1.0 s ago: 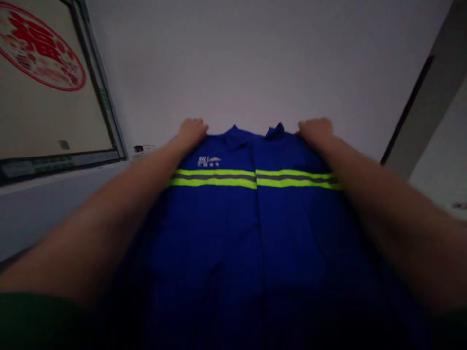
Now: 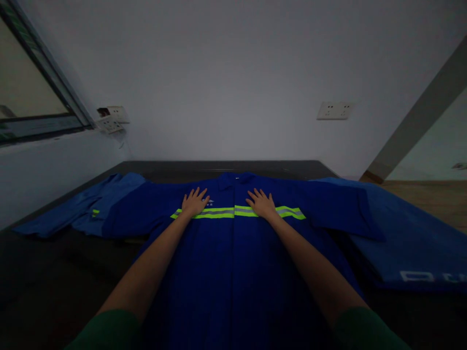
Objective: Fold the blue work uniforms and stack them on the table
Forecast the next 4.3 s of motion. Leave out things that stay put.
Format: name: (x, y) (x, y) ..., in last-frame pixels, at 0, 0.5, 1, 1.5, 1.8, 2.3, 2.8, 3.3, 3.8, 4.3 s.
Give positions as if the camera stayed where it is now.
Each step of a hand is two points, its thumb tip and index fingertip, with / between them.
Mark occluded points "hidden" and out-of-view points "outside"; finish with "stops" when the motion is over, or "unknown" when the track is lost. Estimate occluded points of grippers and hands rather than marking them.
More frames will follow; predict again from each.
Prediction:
royal blue work shirt with reflective stripes: (233, 253) (231, 244) (234, 246) (236, 248) stops

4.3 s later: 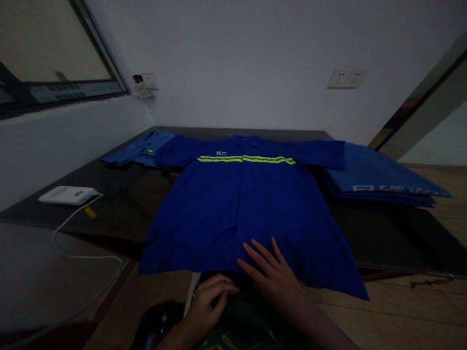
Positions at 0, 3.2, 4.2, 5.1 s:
royal blue work shirt with reflective stripes: (241, 202) (244, 212) (241, 202) (242, 187)
left hand: (226, 292)/(240, 298) (151, 250)/(159, 254) (198, 203)/(202, 201) (258, 154)/(256, 148)

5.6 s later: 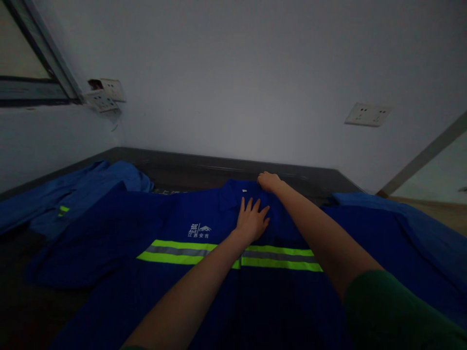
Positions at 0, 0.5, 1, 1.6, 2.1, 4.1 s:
royal blue work shirt with reflective stripes: (239, 297) (240, 297) (238, 296) (233, 291) (233, 291) (243, 312)
left hand: (269, 218)/(269, 207) (272, 220)/(267, 204) (267, 216)/(260, 202) (233, 199)/(231, 186) (236, 193)/(229, 184) (67, 212)/(73, 214)
right hand: (261, 183)/(258, 185) (262, 185)/(259, 175) (260, 189)/(260, 181) (255, 197)/(256, 190) unknown

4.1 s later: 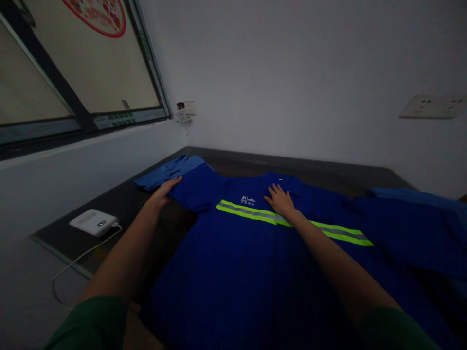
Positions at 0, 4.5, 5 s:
royal blue work shirt with reflective stripes: (276, 258) (317, 307) (320, 311)
left hand: (184, 179)/(185, 181) outside outside
right hand: (265, 197)/(269, 188) outside outside

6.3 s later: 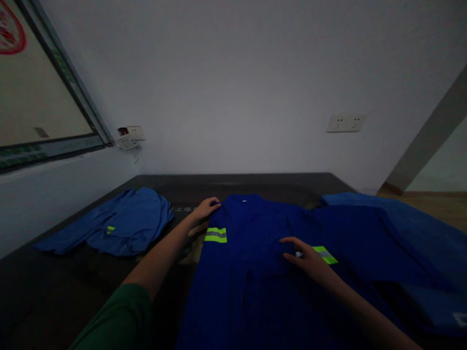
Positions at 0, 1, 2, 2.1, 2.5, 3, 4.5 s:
royal blue work shirt with reflective stripes: (270, 282) (272, 291) (275, 321) (275, 322) (276, 327) stops
left hand: (222, 204)/(220, 206) (229, 204)/(228, 199) (234, 255)/(238, 243) (233, 257)/(239, 245) (232, 256)/(238, 244) (239, 272)/(245, 271) (241, 270)/(243, 271)
right hand: (284, 252)/(279, 242) (296, 288)/(287, 268) (248, 285)/(238, 261) (244, 275)/(236, 259) (247, 268)/(243, 265) (249, 292)/(244, 282) (252, 288)/(245, 277)

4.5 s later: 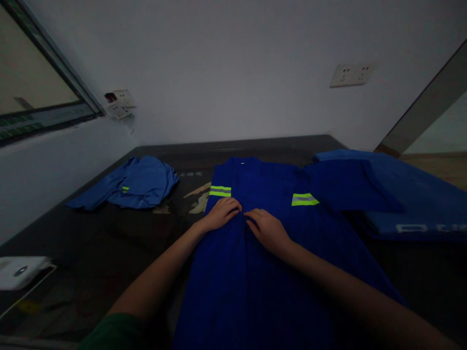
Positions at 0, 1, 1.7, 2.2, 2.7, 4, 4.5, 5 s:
royal blue work shirt with reflective stripes: (266, 245) (266, 246) (267, 245) (265, 243) (265, 243) (280, 264) (249, 252) (250, 253)
left hand: (239, 212)/(241, 213) (229, 204)/(238, 199) (237, 209)/(238, 204) (244, 214)/(248, 202) (245, 215)/(248, 201) (311, 141)/(310, 142) (217, 203)/(214, 186) (224, 206)/(227, 196)
right hand: (247, 222)/(243, 217) (236, 212)/(242, 214) (245, 216)/(248, 213) (247, 249)/(240, 231) (289, 302)/(270, 275) unknown

